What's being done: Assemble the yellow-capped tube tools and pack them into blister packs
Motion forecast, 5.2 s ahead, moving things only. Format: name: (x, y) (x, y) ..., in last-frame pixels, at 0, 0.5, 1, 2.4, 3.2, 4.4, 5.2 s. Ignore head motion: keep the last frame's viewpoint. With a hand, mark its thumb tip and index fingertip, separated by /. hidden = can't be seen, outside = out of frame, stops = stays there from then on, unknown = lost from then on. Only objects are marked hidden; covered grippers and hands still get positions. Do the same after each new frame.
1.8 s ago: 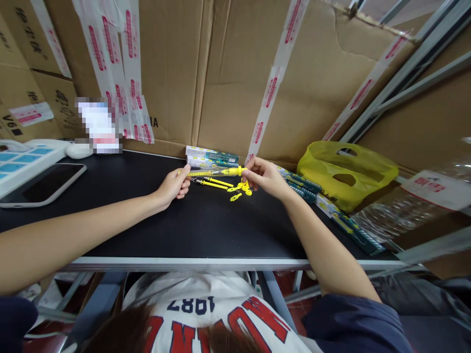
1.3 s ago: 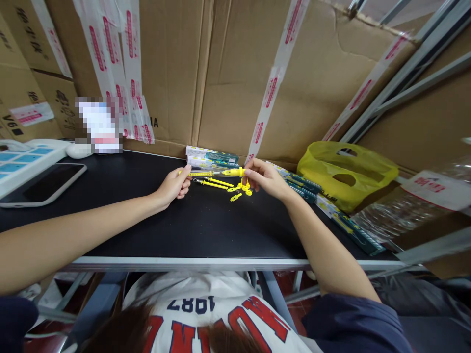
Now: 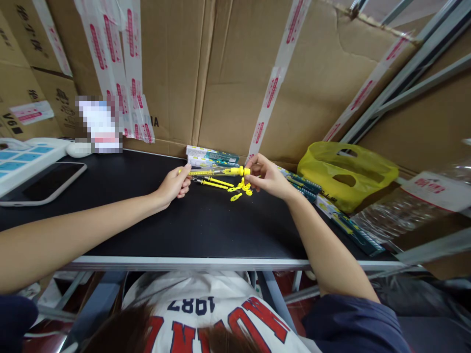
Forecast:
right hand: (243, 177)/(249, 170) (244, 178)/(248, 172) (243, 181)/(248, 174) (246, 169)/(248, 181) stops

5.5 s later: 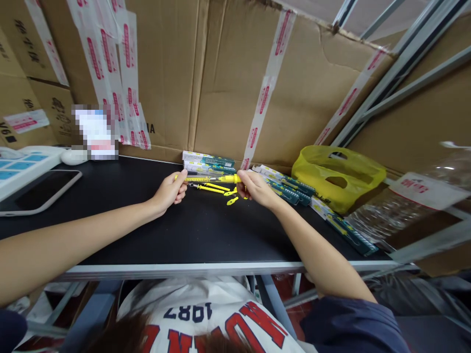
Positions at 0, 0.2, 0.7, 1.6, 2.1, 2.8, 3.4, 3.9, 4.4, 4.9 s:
left hand: (188, 169)/(185, 182) (188, 169)/(184, 181) (197, 178)/(191, 180) (196, 173)/(191, 190) (199, 177)/(192, 189) (197, 175)/(191, 187) (194, 172)/(192, 173) (192, 171)/(190, 174) (192, 171)/(191, 175) (194, 172)/(193, 176)
right hand: (238, 171)/(241, 185) (236, 176)/(236, 174) (240, 175)/(240, 169) (240, 178)/(240, 170) (240, 177)/(241, 170) (238, 180)/(238, 171) (237, 179)/(239, 170) (233, 182)/(236, 172) (235, 178)/(237, 169) (239, 173)/(241, 166)

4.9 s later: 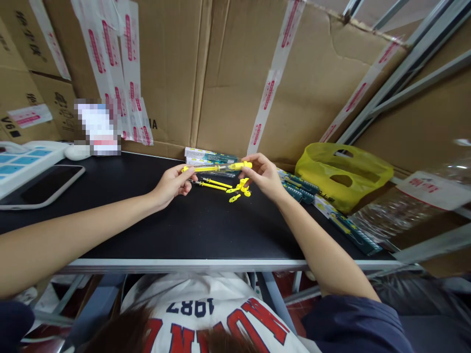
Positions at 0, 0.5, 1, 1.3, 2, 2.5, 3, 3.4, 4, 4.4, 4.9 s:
left hand: (196, 168)/(196, 173) (192, 167)/(191, 171) (189, 164)/(189, 169) (189, 164)/(191, 167) (189, 163)/(190, 166) (186, 162)/(177, 166) stops
right hand: (242, 170)/(244, 163) (245, 168)/(246, 160) (244, 174)/(245, 163) (243, 174)/(245, 165) (243, 175)/(246, 166) (239, 179)/(243, 168) stops

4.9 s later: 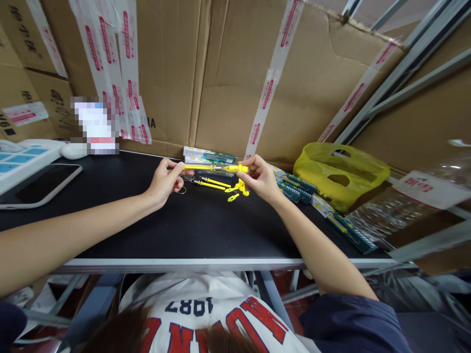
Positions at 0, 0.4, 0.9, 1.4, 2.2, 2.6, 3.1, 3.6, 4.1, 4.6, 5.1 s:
left hand: (184, 163)/(176, 167) (184, 163)/(176, 167) (184, 163)/(176, 167) (184, 163)/(176, 167) (185, 163)/(176, 167) (184, 164)/(176, 167) (184, 162)/(176, 166) (184, 160)/(182, 161) (182, 162)/(188, 163) (182, 162)/(175, 166) (181, 163)/(175, 168)

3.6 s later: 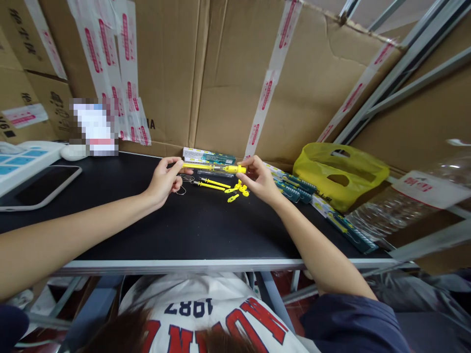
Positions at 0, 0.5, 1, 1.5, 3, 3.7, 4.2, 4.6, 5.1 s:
left hand: (184, 161)/(182, 162) (181, 163)/(188, 164) (181, 163)/(175, 167) (181, 164)/(174, 169) (180, 161)/(186, 160) (180, 161)/(186, 161) (180, 160)/(185, 161) (180, 162)/(175, 165) (180, 162)/(175, 165)
right hand: (236, 177)/(241, 169) (234, 179)/(239, 170) (233, 179)/(239, 171) (233, 179)/(239, 172) (234, 181)/(241, 174) (231, 181)/(236, 171) (231, 180)/(233, 172) (233, 181)/(234, 174) (232, 182)/(234, 176)

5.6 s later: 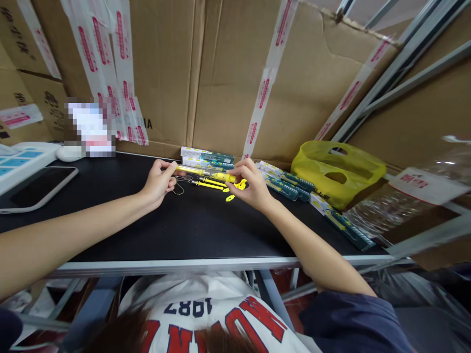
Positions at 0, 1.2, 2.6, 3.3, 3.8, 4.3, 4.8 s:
yellow-capped clear tube tool: (204, 173) (206, 170) (210, 193) (191, 169) (176, 155) (178, 157) (187, 179)
thin metal wire loop: (178, 190) (178, 190) (178, 190) (178, 190) (178, 190) (189, 193) (200, 196)
left hand: (177, 163)/(170, 166) (179, 165)/(172, 169) (211, 196)/(214, 196) (193, 172)/(196, 167) (179, 155)/(180, 153) (182, 158)/(179, 156) (194, 169)/(197, 164)
right hand: (229, 184)/(228, 177) (231, 179)/(231, 171) (229, 173)/(223, 161) (223, 183)/(218, 171) (186, 197)/(184, 193) (172, 197)/(170, 193) (205, 193)/(205, 192)

